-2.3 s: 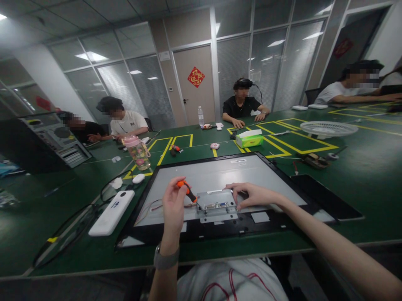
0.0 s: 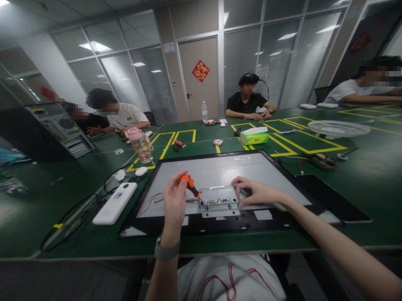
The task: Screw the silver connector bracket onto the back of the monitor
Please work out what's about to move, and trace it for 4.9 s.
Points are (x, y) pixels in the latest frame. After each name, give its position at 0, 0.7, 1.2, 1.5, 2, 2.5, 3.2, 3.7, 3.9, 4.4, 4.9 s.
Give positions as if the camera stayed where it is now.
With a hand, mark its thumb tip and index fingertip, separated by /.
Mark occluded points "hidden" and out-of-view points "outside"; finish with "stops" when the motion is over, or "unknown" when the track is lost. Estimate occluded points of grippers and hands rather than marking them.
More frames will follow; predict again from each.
orange and black screwdriver: (194, 191) (193, 190) (193, 190) (192, 190) (193, 189) (209, 183) (220, 186) (219, 186) (219, 186) (226, 189) (199, 179)
left hand: (184, 179)/(186, 173) (184, 179)/(184, 170) (188, 179)/(184, 172) (187, 179)/(183, 172) (190, 179)/(188, 170) (204, 174)/(199, 164) (218, 178)/(215, 168) (216, 177)/(213, 167) (217, 178)/(214, 168) (225, 187)/(228, 177) (190, 174)/(182, 165)

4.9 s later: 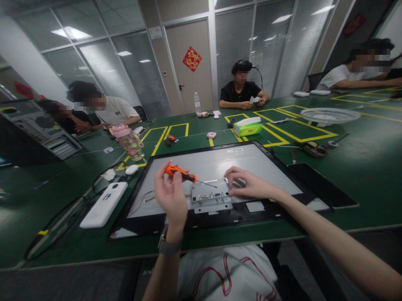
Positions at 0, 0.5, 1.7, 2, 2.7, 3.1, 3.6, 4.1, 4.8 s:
orange and black screwdriver: (188, 176) (163, 180) (165, 181) (165, 182) (172, 180) (200, 184) (208, 185) (209, 185) (213, 183)
left hand: (177, 172)/(169, 162) (148, 173)/(147, 173) (152, 174)/(151, 173) (152, 174)/(152, 173) (161, 172)/(154, 170) (198, 176)/(191, 167) (208, 179)/(202, 168) (208, 178)/(205, 167) (209, 167)/(217, 164)
right hand: (229, 195)/(232, 191) (219, 202)/(215, 206) (225, 203)/(220, 207) (225, 200)/(221, 204) (225, 200)/(224, 203) (224, 199)/(225, 203) (225, 199)/(226, 203) (224, 199)/(225, 203) (230, 200)/(225, 182)

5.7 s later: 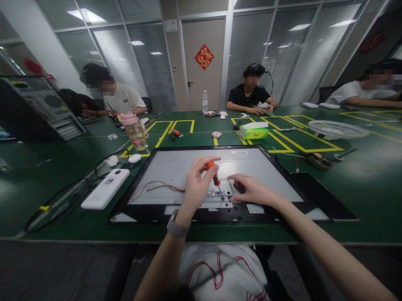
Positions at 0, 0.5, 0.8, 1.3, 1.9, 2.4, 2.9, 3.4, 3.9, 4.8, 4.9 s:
left hand: (216, 165)/(220, 159) (210, 163)/(218, 154) (213, 163)/(218, 156) (208, 162)/(216, 154) (211, 164)/(219, 154) (218, 168)/(221, 157) (216, 168)/(223, 159) (212, 167)/(221, 160) (218, 169)/(221, 160) (209, 163)/(219, 156) (211, 164)/(219, 158)

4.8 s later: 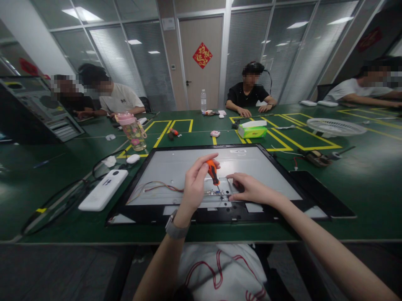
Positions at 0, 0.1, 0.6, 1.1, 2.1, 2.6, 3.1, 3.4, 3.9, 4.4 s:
left hand: (207, 163)/(217, 155) (209, 163)/(218, 157) (216, 168)/(220, 158) (215, 167)/(219, 160) (212, 165)/(219, 156) (214, 167)/(220, 158) (212, 166)/(218, 156) (212, 166)/(219, 155) (217, 168)/(221, 160) (213, 165)/(219, 158)

